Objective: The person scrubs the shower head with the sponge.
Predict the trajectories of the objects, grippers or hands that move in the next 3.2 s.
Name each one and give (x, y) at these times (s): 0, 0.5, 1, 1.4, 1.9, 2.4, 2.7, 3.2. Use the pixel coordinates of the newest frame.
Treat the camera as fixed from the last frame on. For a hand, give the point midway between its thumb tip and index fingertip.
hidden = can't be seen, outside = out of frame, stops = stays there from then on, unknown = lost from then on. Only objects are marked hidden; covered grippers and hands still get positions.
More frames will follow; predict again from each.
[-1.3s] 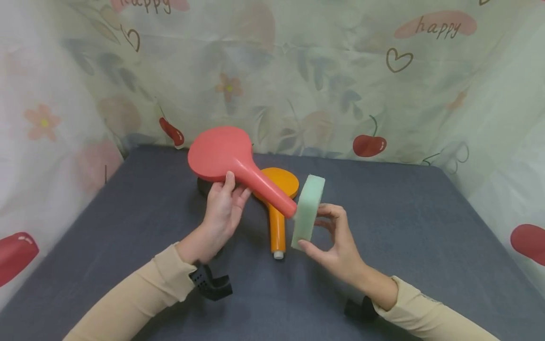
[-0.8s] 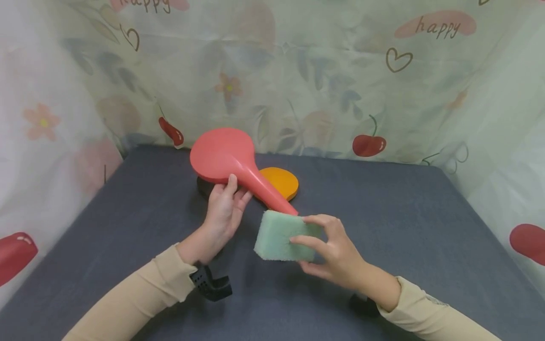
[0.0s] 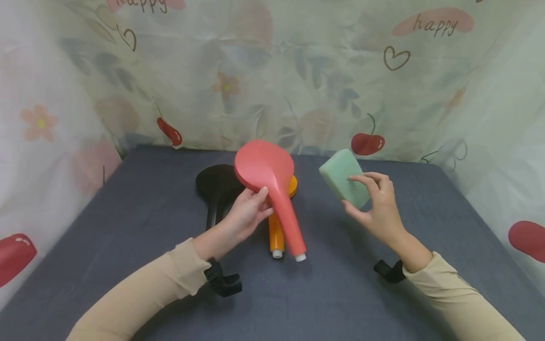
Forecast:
pink shower head: (274, 185) (308, 199) (320, 198) (326, 201) (332, 203) (331, 203) stops
green sponge: (347, 178) (365, 179) (378, 185) (378, 189) (378, 191) stops
left hand: (269, 183) (302, 194) (316, 193) (322, 196) (326, 197) (324, 196) (320, 199) (314, 198)
right hand: (345, 191) (362, 186) (374, 188) (376, 188) (375, 190) stops

